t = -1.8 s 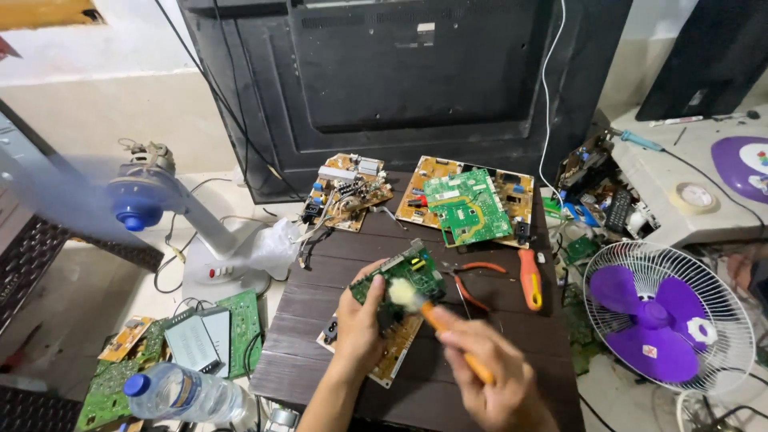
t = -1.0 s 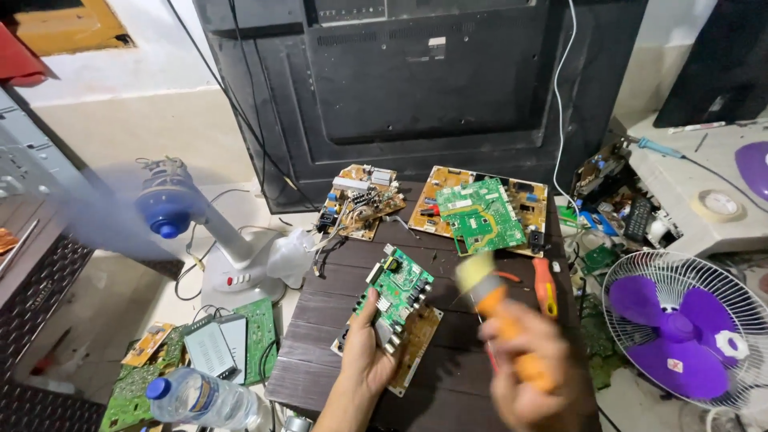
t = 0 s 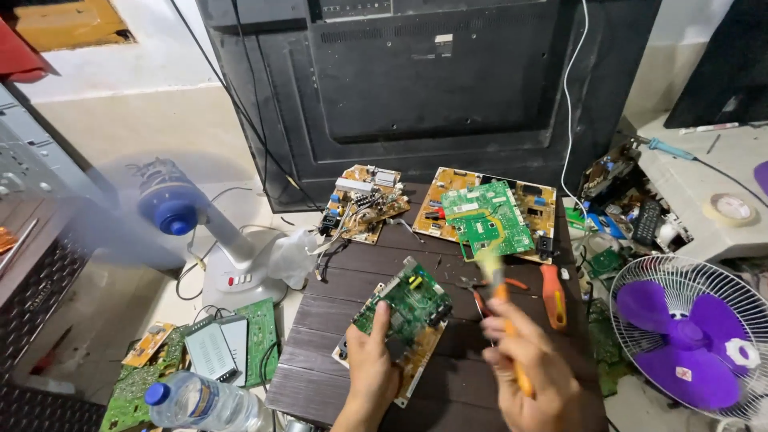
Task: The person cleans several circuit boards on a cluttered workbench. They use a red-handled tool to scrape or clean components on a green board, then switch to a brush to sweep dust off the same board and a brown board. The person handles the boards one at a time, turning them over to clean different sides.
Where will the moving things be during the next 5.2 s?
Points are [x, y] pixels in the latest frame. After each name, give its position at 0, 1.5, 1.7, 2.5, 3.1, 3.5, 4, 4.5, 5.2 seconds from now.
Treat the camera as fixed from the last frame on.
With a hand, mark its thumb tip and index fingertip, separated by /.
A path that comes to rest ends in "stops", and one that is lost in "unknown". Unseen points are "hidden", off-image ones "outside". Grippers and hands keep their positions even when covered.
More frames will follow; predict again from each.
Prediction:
small green circuit board: [404, 307] [401, 337] [367, 279] [370, 216] [362, 215] stops
brown square circuit board with black socket: [415, 355] [415, 355] [415, 355] [415, 355] [415, 355] [423, 341] [436, 269] [436, 276] [411, 310]
orange-handled paintbrush: [504, 314] [571, 303] [505, 341] [517, 363] [518, 363] [541, 375] [546, 371] [504, 304] [462, 323]
left hand: [381, 302]/[388, 317] [391, 348]/[404, 321] [358, 276]/[363, 259] [390, 209]/[400, 184] [428, 367]/[371, 283] [430, 366]/[367, 277] [426, 296]/[393, 215] [440, 295]/[390, 226] [398, 304]/[389, 268]
right hand: [490, 353]/[489, 344] [557, 312]/[540, 306] [503, 392]/[507, 399] [502, 405]/[492, 419] [485, 417]/[493, 408] [520, 406]/[528, 375] [571, 396]/[560, 377] [493, 302]/[489, 289] [445, 337]/[432, 310]

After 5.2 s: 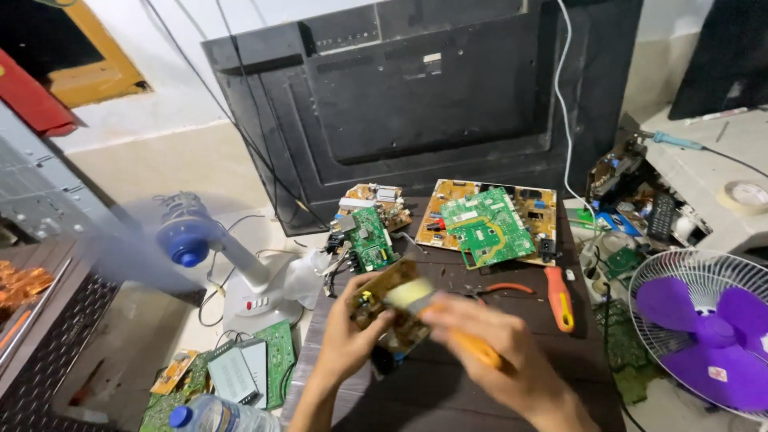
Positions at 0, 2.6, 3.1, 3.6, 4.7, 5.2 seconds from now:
brown square circuit board with black socket: [391, 312] [373, 285] [374, 282] [388, 289] [385, 290] [383, 295]
orange-handled paintbrush: [454, 325] hidden hidden hidden [483, 332] [486, 351]
left hand: [396, 312]/[386, 277] [312, 273]/[337, 265] [314, 270]/[342, 253] [362, 282]/[364, 255] [370, 281]/[368, 261] [364, 290]/[360, 273]

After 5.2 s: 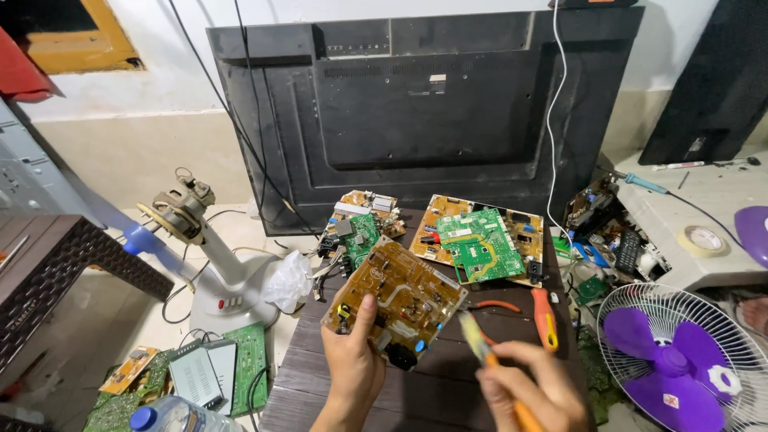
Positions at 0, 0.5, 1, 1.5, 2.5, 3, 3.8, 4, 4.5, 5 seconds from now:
brown square circuit board with black socket: [395, 302] [426, 343] [432, 356] [393, 312] [399, 313] [420, 312] [423, 309] [424, 310] [390, 301] [410, 317]
orange-handled paintbrush: [493, 364] [499, 363] [497, 359] [495, 370] [457, 413] [457, 413] [457, 413] [457, 413] [446, 409] [469, 374]
left hand: [370, 296]/[364, 279] [421, 362]/[397, 336] [438, 369]/[421, 357] [364, 317]/[355, 291] [391, 322]/[372, 296] [425, 326]/[411, 311] [427, 328]/[408, 303] [429, 329]/[410, 305] [378, 309]/[378, 322] [397, 344]/[382, 325]
right hand: [489, 374]/[478, 374] [454, 338]/[460, 323] [456, 333]/[458, 329] [455, 351]/[457, 330] [451, 365]/[459, 335] [452, 349]/[451, 358] [455, 346]/[452, 339] [457, 344]/[453, 348] outside/[451, 401] [482, 398]/[470, 371]

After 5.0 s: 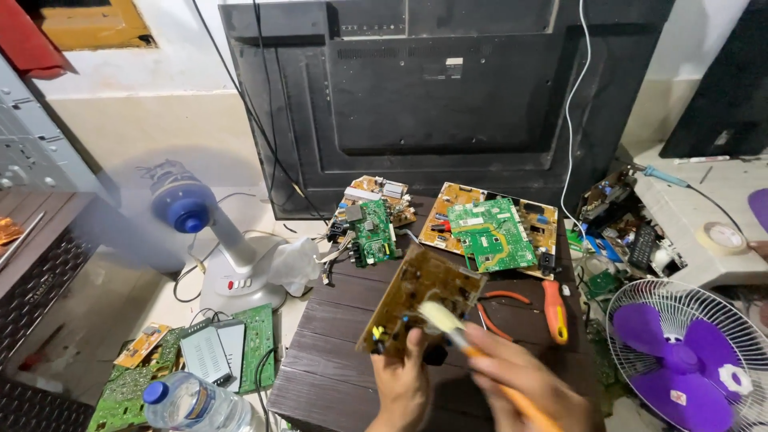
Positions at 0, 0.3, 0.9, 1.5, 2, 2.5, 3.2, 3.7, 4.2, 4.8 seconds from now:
brown square circuit board with black socket: [422, 304] [406, 298] [407, 302] [426, 315] [438, 324] [463, 317] [418, 312] [413, 313] [382, 294] [395, 307]
orange-handled paintbrush: [484, 361] [480, 358] [473, 366] [570, 350] [582, 322] [466, 363] [497, 344] [437, 405] [483, 390] [526, 349]
left hand: [409, 329]/[394, 310] [399, 329]/[391, 312] [386, 323]/[399, 326] [406, 327]/[405, 338] [426, 341]/[426, 349] [443, 357]/[446, 346] [382, 335]/[398, 306] [414, 328]/[409, 321] [375, 307]/[383, 306] [374, 311]/[399, 309]
right hand: [494, 386]/[484, 358] [477, 363]/[465, 351] [467, 377]/[461, 361] [557, 349]/[555, 338] [549, 327]/[552, 314] [479, 381]/[456, 358] [472, 364]/[467, 351] [433, 421]/[431, 411] [475, 426]/[470, 394] [511, 374]/[503, 355]

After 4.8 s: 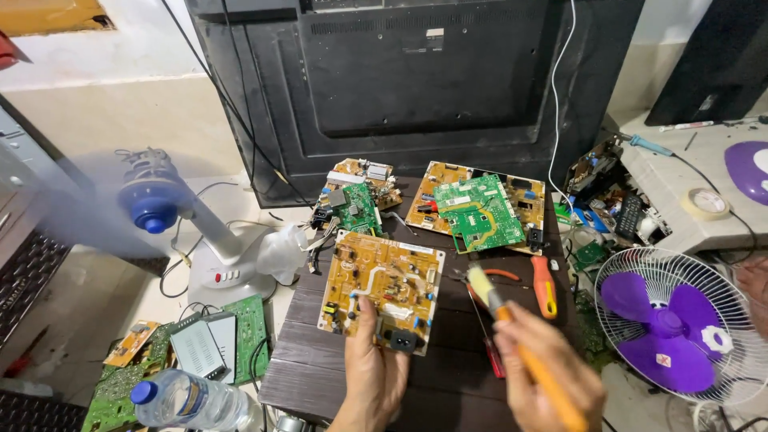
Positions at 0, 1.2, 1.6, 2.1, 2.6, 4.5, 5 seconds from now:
brown square circuit board with black socket: [382, 292] [395, 292] [378, 284] [380, 281] [387, 305] [415, 289] [414, 289]
orange-handled paintbrush: [514, 329] [489, 353] [453, 363] [461, 367] stops
left hand: [360, 298]/[386, 293] [375, 302]/[384, 283] [364, 298]/[396, 298] [409, 320]/[394, 335] [435, 344]/[424, 356] [399, 365]/[431, 322] unknown
right hand: [500, 354]/[491, 335] [472, 363]/[473, 362] [439, 377]/[462, 363] [458, 327]/[455, 313] [454, 335]/[454, 328] [423, 328]/[423, 315] [425, 318]/[424, 316]

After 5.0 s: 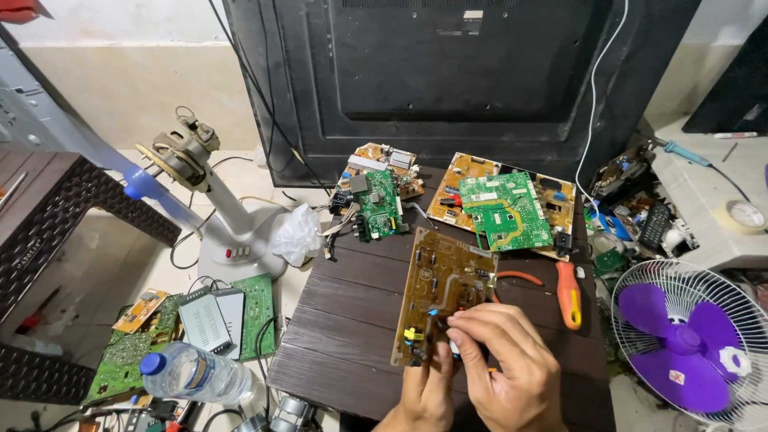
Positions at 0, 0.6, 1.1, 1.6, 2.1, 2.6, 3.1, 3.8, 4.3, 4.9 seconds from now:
brown square circuit board with black socket: [444, 295] [444, 300] [444, 300] [441, 301] [439, 300] [417, 284] [399, 281] [400, 288] [419, 267] [417, 269]
orange-handled paintbrush: [488, 382] [488, 382] [488, 382] [488, 382] [488, 382] [488, 382] [488, 382] [529, 375] [469, 378] [493, 383]
right hand: [455, 328]/[452, 325] [456, 328]/[452, 321] [489, 349]/[482, 340] [472, 355]/[473, 346] [466, 350]/[465, 340] [518, 342]/[525, 319] [507, 357]/[514, 336] [515, 387]/[523, 360] [444, 365]/[439, 353] [455, 371]/[448, 356]

